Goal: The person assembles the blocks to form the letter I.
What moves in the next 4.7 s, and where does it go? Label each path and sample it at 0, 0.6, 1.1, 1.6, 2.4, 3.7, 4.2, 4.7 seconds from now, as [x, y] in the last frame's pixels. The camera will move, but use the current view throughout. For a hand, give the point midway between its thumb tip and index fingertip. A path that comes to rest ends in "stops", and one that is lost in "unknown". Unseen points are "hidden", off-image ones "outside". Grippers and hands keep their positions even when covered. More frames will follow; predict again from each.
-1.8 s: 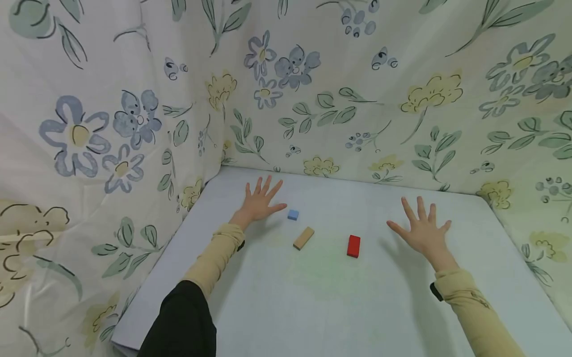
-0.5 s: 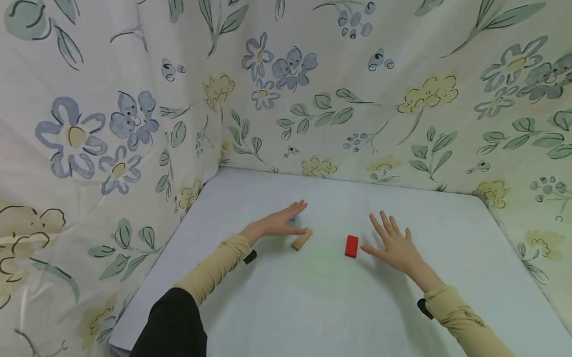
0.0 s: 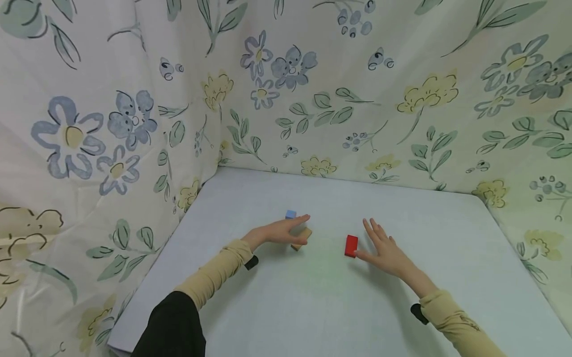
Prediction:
left hand: [308, 230] [304, 231] [303, 236] [302, 239] stops

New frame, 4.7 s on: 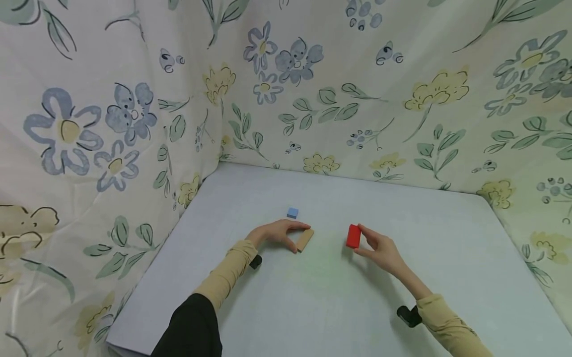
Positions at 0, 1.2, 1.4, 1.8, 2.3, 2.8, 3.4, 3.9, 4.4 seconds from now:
red rectangular block: [354, 236] [343, 235] [341, 237] [337, 244] [335, 248] stops
right hand: [357, 240] [346, 239] [344, 241] [341, 246] [339, 250] [338, 253] stops

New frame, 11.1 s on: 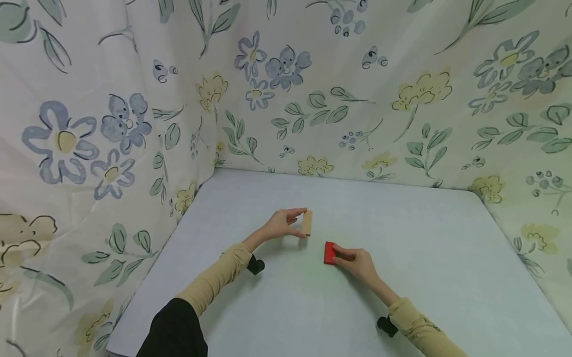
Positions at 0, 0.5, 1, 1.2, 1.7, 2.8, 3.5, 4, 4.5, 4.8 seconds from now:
long natural wood block: [307, 223] [310, 215] [316, 210] [317, 211] [321, 211] [326, 217] [328, 222] [329, 224] stops
left hand: [306, 223] [309, 215] [315, 210] [316, 211] [320, 212] [326, 219] [328, 222] [330, 225] [330, 226] unknown

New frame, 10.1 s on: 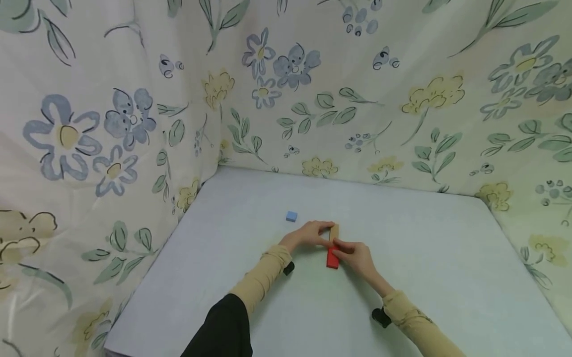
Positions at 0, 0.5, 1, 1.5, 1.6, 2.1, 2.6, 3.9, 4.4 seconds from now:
left hand: [335, 236] [335, 235] [334, 235] [319, 218] [315, 214] [296, 209] [292, 214] stops

